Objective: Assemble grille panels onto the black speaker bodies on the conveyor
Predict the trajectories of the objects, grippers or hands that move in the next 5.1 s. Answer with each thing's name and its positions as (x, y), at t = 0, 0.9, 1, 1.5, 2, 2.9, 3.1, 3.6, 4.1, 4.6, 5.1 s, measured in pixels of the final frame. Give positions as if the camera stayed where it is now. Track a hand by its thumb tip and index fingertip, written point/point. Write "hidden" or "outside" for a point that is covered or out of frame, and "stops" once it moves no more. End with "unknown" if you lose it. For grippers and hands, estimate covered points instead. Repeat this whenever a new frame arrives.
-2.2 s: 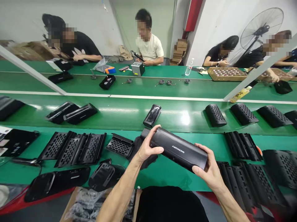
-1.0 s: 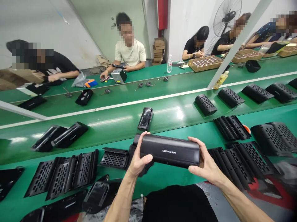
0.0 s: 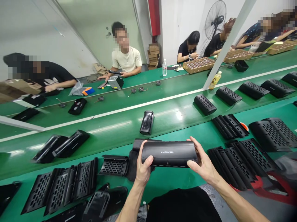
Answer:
black speaker body with grille: (169, 154) (179, 157) (179, 157) (181, 155) (181, 156) (183, 108) stops
black perforated grille panel: hidden hidden hidden hidden hidden hidden (241, 155) (244, 158) (178, 162) (176, 161) (175, 160)
black mesh cloth sheet: hidden hidden hidden hidden hidden (140, 163) (140, 163) (140, 163) (140, 163) (141, 165) (167, 182)
left hand: (150, 155)/(144, 141) (162, 169)/(154, 145) (161, 168)/(153, 145) (163, 167)/(158, 143) (164, 154)/(160, 139) (161, 149)/(159, 148) (164, 153)/(164, 153) (168, 159)/(168, 159) (147, 173)/(147, 172) (141, 174)/(142, 173) (157, 173)/(157, 179)
right hand: (191, 161)/(193, 137) (201, 166)/(200, 139) (200, 167)/(199, 140) (198, 156)/(196, 140) (198, 156)/(194, 150) (194, 118)/(195, 121) (231, 145)/(236, 149) (247, 155)/(248, 160) (178, 170)/(178, 173) (171, 170)/(172, 172) (170, 177)/(165, 167)

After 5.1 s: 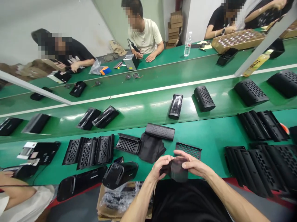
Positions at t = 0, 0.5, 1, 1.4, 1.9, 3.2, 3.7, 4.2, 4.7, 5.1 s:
black perforated grille panel: (188, 150) (189, 151) (192, 153) (196, 158) (198, 162) (198, 159) stops
black mesh cloth sheet: (177, 169) (189, 152) (191, 153) (195, 159) stops
left hand: (168, 160)/(167, 165) (180, 148)/(178, 151) (179, 145)/(176, 150) (179, 153)/(174, 153) (179, 156)/(174, 156) (178, 160)/(174, 153) (177, 156)/(176, 154) (177, 156)/(175, 153) (177, 158)/(174, 153) (176, 160)/(174, 151)
right hand: (181, 166)/(176, 155) (197, 151)/(199, 148) (202, 146)/(202, 148) (208, 151)/(206, 151) (214, 157)/(210, 151) (217, 157)/(212, 147) (217, 156)/(211, 148) (216, 155)/(211, 150) (217, 153)/(212, 148) (217, 152)/(213, 146)

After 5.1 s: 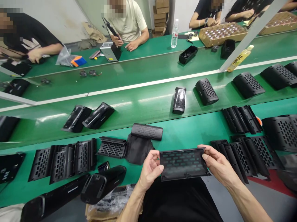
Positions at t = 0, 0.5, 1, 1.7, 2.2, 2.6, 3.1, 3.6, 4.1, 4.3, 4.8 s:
black speaker body: (179, 100) (179, 100) (179, 100) (179, 100) (179, 100) (168, 92) (143, 117) (103, 202) outside outside hidden
black perforated grille panel: (183, 164) (182, 159) (182, 156) (180, 162) (158, 147) (144, 137) (149, 134) hidden hidden hidden hidden
black mesh cloth sheet: (183, 165) (182, 159) (182, 157) (180, 162) (158, 147) (144, 137) (150, 133) hidden hidden hidden hidden
left hand: (162, 167)/(160, 157) (161, 159)/(160, 154) (162, 157)/(161, 153) (156, 141)/(164, 152) unknown
right hand: (204, 153)/(199, 147) (200, 148)/(196, 145) (198, 147)/(195, 144) (195, 142)/(192, 144) (190, 97)/(190, 99) (171, 99)/(180, 94) (170, 119)/(175, 100) (165, 153)/(166, 122) (171, 159)/(167, 128) (175, 166)/(196, 133) (193, 167)/(209, 134)

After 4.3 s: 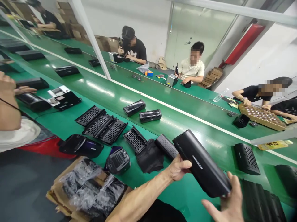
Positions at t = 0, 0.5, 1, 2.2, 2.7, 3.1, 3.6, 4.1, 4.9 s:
black speaker body: (202, 164) (226, 179) (226, 170) (222, 184) (224, 187) (217, 184) (206, 192) (211, 191) (216, 137)
black perforated grille panel: hidden hidden hidden hidden hidden hidden (204, 192) (210, 192) (216, 137)
left hand: (193, 166)/(197, 156) (193, 171)/(199, 136) (192, 160)/(191, 139) (192, 177)/(189, 153) (194, 179)/(191, 155) (192, 176)/(187, 154) unknown
right hand: (207, 186)/(237, 171) (226, 197)/(246, 180) (239, 185)/(254, 169) (229, 206)/(228, 182) (227, 208)/(229, 186) (223, 202)/(224, 184) (221, 203)/(212, 190) (222, 210)/(216, 195) (220, 145)/(218, 150)

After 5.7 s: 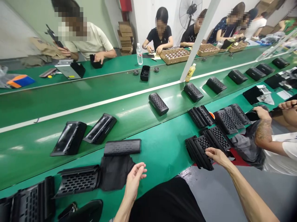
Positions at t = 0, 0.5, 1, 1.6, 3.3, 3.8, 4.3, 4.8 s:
black perforated grille panel: (205, 148) (207, 148) (185, 154) (154, 163) (160, 170) (153, 172) (150, 173) (149, 172)
black mesh cloth sheet: (115, 172) (115, 172) (115, 172) (117, 171) (161, 170) (154, 171) (151, 173) (150, 172)
left hand: (144, 166)/(144, 165) (141, 173)/(140, 171) (124, 181)/(123, 179) (118, 182)/(119, 180) (149, 167)/(147, 165) (137, 178)/(133, 175) (129, 176)/(130, 174) (129, 176)/(129, 170)
right hand: (206, 152)/(205, 152) (212, 147)/(214, 148) unknown

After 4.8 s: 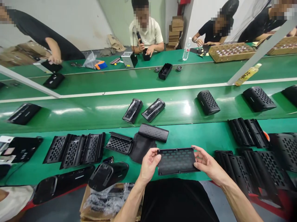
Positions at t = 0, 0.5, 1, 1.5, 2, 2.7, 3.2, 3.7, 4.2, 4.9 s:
black perforated grille panel: (176, 161) (176, 160) (175, 158) (173, 156) (173, 156) (180, 160) (178, 159) stops
black mesh cloth sheet: (176, 162) (177, 160) (176, 159) (173, 156) (173, 156) (180, 160) (178, 159) stops
left hand: (160, 155)/(159, 151) (161, 155)/(159, 151) (160, 155)/(159, 150) (154, 153)/(153, 148) (155, 153)/(153, 148) (163, 155)/(162, 151) (160, 154)/(159, 149) stops
right hand: (194, 162)/(192, 147) (193, 162)/(189, 150) (191, 158)/(198, 163) (197, 154)/(198, 160) (214, 208)/(216, 202) (197, 162)/(200, 164) (196, 160)/(200, 164) (196, 162)/(197, 165) (194, 157)/(200, 167) (193, 158)/(200, 170)

